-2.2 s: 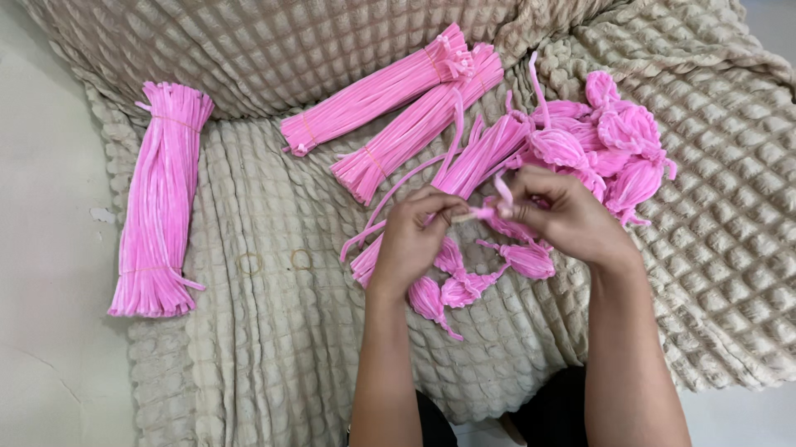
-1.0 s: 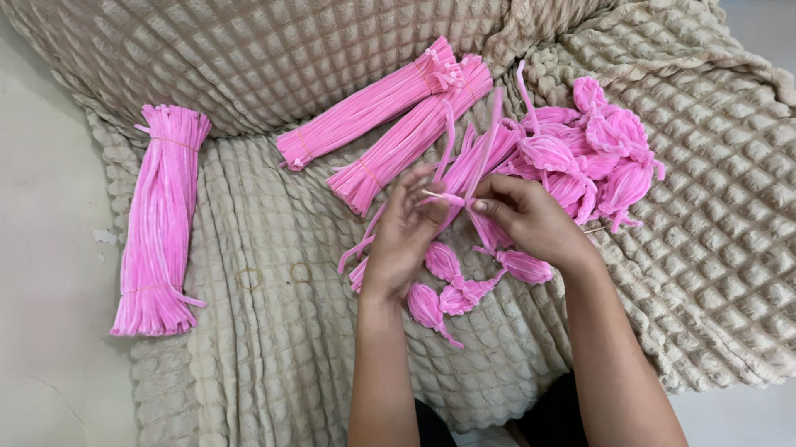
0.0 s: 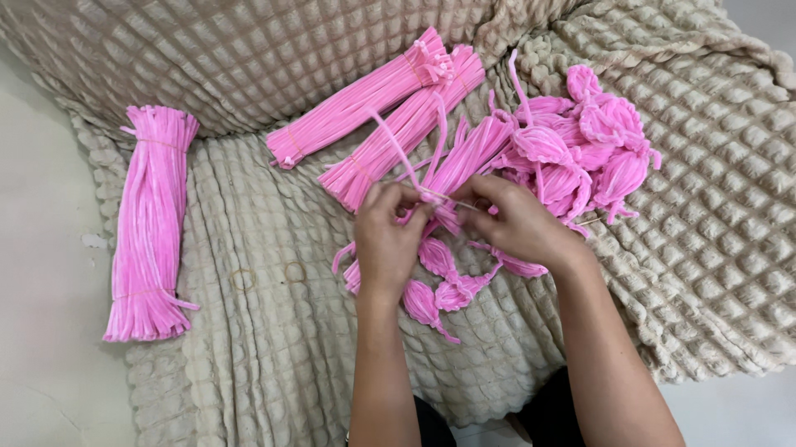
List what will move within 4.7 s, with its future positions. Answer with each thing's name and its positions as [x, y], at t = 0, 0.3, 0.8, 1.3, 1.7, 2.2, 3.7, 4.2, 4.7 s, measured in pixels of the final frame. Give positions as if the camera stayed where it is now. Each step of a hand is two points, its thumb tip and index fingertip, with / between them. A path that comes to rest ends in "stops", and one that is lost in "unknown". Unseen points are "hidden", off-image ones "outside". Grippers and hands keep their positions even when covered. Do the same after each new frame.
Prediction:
pink pipe-cleaner petal with twisted stem: [439, 207] [452, 212] [456, 230] [452, 233] [467, 190] [458, 233] [471, 216] [473, 224] [476, 228]
thin wooden stick: [461, 204] [453, 214] [437, 234] [430, 232] [448, 172] [438, 236] hidden [451, 221] [452, 223]
left hand: [436, 211]/[425, 203] [443, 197]/[445, 189] [427, 218]/[430, 219] [421, 204]/[420, 209] [448, 211]/[448, 212] [436, 200]/[433, 200] [445, 205]/[442, 202] [444, 195]/[441, 191] [452, 198]/[451, 194]
right hand: [456, 221]/[452, 205] [451, 220]/[457, 210] [461, 247]/[458, 225] [438, 244]/[445, 239] [455, 193]/[448, 171] [455, 239]/[452, 233] [473, 215]/[471, 217] [470, 228]/[468, 227] [467, 230]/[465, 225]

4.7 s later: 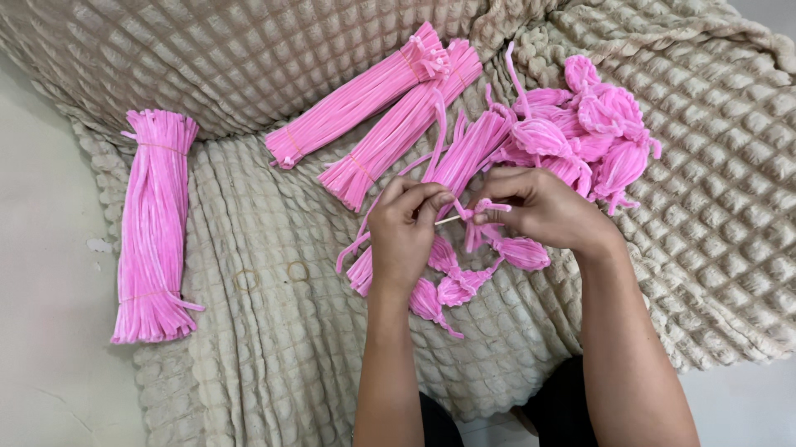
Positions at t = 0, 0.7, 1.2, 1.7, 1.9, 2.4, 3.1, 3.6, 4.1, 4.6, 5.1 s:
pink pipe-cleaner petal with twisted stem: [475, 223] [483, 199] [481, 202] [489, 219] [489, 196] [488, 210] [455, 208] [453, 205] [391, 209] [430, 200] [432, 182]
thin wooden stick: [451, 219] [456, 184] [455, 186] [459, 209] [463, 177] [447, 180] [425, 184] [421, 183] [465, 180] hidden hidden
left hand: [450, 194]/[449, 191] [460, 202]/[458, 201] [459, 196]/[458, 193] [462, 193]/[462, 192] [467, 194]/[467, 194] [459, 200]/[455, 205] [452, 186]/[449, 177] [448, 184]/[444, 178] [374, 176]/[368, 169] [415, 175]/[396, 150] [425, 186]/[419, 174]
right hand: [466, 225]/[465, 220] [486, 198]/[486, 194] [482, 199]/[483, 196] [483, 219]/[481, 215] [490, 189]/[490, 187] [494, 207]/[485, 205] [465, 208]/[466, 205] [461, 207]/[464, 199] [485, 199]/[483, 188] [443, 216]/[428, 189] [454, 183]/[444, 172]

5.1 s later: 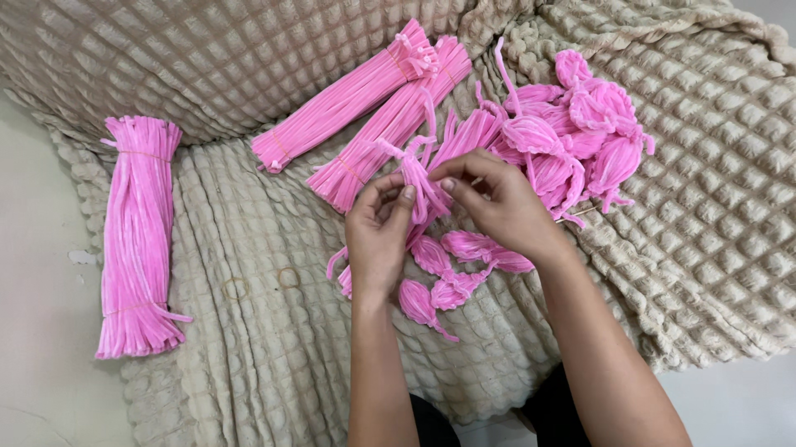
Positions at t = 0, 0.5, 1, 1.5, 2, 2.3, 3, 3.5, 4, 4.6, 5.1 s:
pink pipe-cleaner petal with twisted stem: [419, 184] [444, 172] [439, 182] [440, 183] [451, 183] [444, 185] [433, 193] [444, 195] [422, 186] stops
left hand: [411, 188]/[406, 175] [437, 207]/[426, 186] [405, 201]/[418, 186] [419, 201]/[416, 188] [435, 198]/[435, 200] [445, 211]/[438, 203] [412, 202]/[415, 203] [441, 213]/[437, 206] [439, 211]/[429, 194] [434, 215]/[425, 194] [433, 213]/[436, 199]
right hand: [441, 185]/[431, 173] [444, 182]/[446, 168] [444, 189]/[447, 178] [452, 196]/[443, 171] [456, 171]/[455, 179] [444, 183]/[443, 183] [445, 203]/[444, 198] [437, 176]/[437, 177] [435, 207]/[428, 164] [436, 201]/[433, 182] [427, 190]/[432, 194]

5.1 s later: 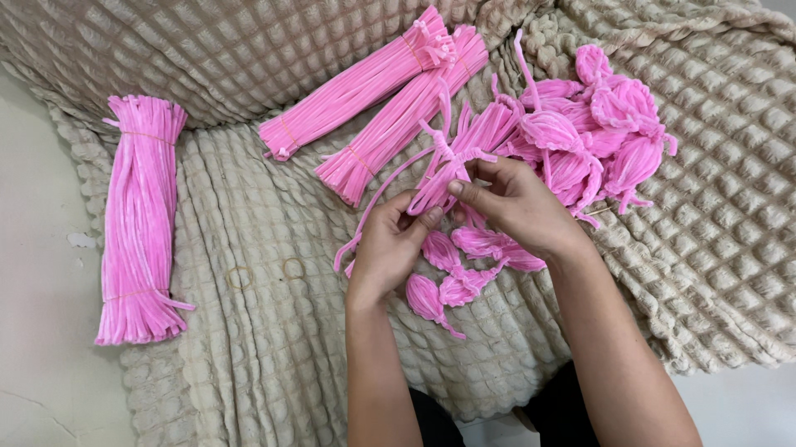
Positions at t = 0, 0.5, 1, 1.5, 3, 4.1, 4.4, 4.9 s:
pink pipe-cleaner petal with twisted stem: [440, 176] [433, 203] [434, 211] [438, 210] [443, 215] [462, 160] [467, 167] [449, 194]
thin wooden stick: hidden [447, 186] hidden hidden hidden [491, 203] [497, 207] [435, 183]
left hand: [447, 209]/[451, 195] [440, 207]/[438, 193] [428, 205]/[430, 192] [434, 203]/[435, 185] [446, 213]/[443, 199] [479, 203]/[474, 194] [466, 208]/[474, 203] [403, 190]/[405, 174]
right hand: [443, 185]/[448, 190] [429, 227]/[424, 173] [458, 200]/[450, 190] [447, 222]/[440, 211] [439, 210]/[433, 190] [475, 148]/[480, 141] [479, 155]/[484, 147] [459, 208]/[454, 193]

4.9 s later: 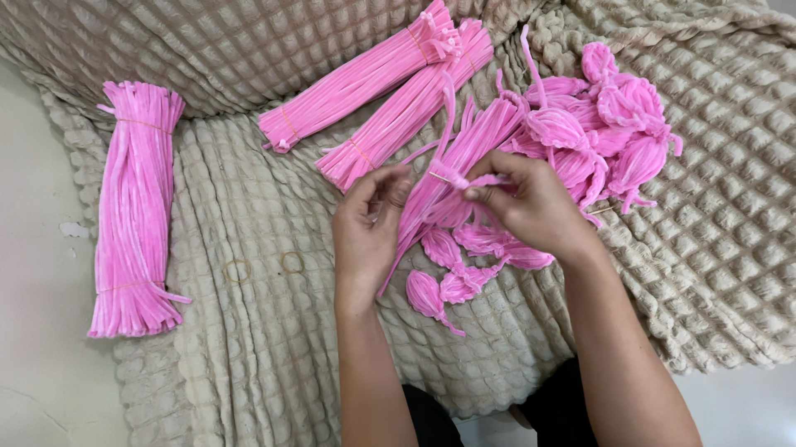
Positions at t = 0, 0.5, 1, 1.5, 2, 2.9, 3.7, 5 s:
pink pipe-cleaner petal with twisted stem: [455, 191] [446, 196] [457, 191] [456, 204] [454, 209] [426, 197] [450, 192] [458, 188]
left hand: [410, 185]/[411, 169] [395, 179]/[399, 190] [389, 189]/[390, 182] [454, 200]/[453, 183] [439, 196]/[441, 192] [407, 181]/[411, 176] [454, 214]/[444, 207] [463, 209]/[457, 202]
right hand: [465, 205]/[460, 190] [463, 197]/[461, 186] [478, 193]/[476, 180] [457, 194]/[456, 177] [459, 192]/[463, 193] [480, 230]/[463, 181] [458, 184]/[455, 170] [454, 176]/[456, 168]

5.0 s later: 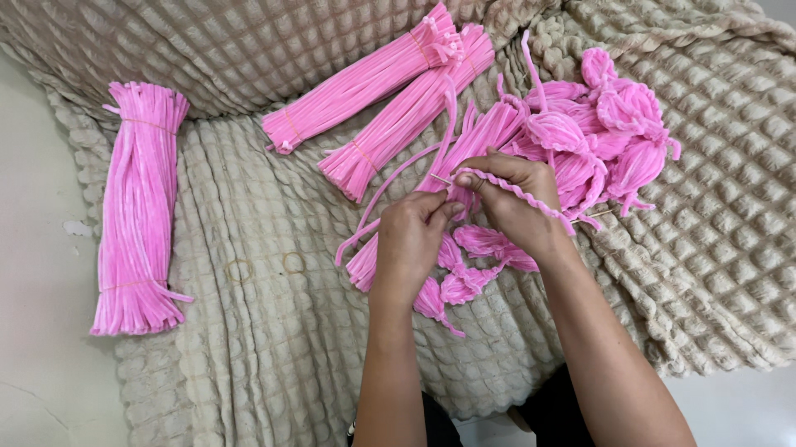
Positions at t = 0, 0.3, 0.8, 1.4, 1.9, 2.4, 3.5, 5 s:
pink pipe-cleaner petal with twisted stem: [459, 189] [454, 186] [438, 169] [429, 168] [442, 184] [447, 191] [443, 193] [427, 171]
left hand: [464, 209]/[458, 203] [465, 208]/[457, 214] [448, 186]/[453, 189] [439, 187]/[441, 188] [442, 210]/[442, 223] [444, 219]/[447, 219] [446, 228]/[447, 232] [435, 189]/[438, 192]
right hand: [456, 176]/[457, 169] [447, 179]/[445, 170] [455, 182]/[445, 168] [440, 198]/[430, 188] [464, 183]/[457, 175] [474, 182]/[463, 181] [476, 188]/[453, 173] [438, 201]/[425, 190]

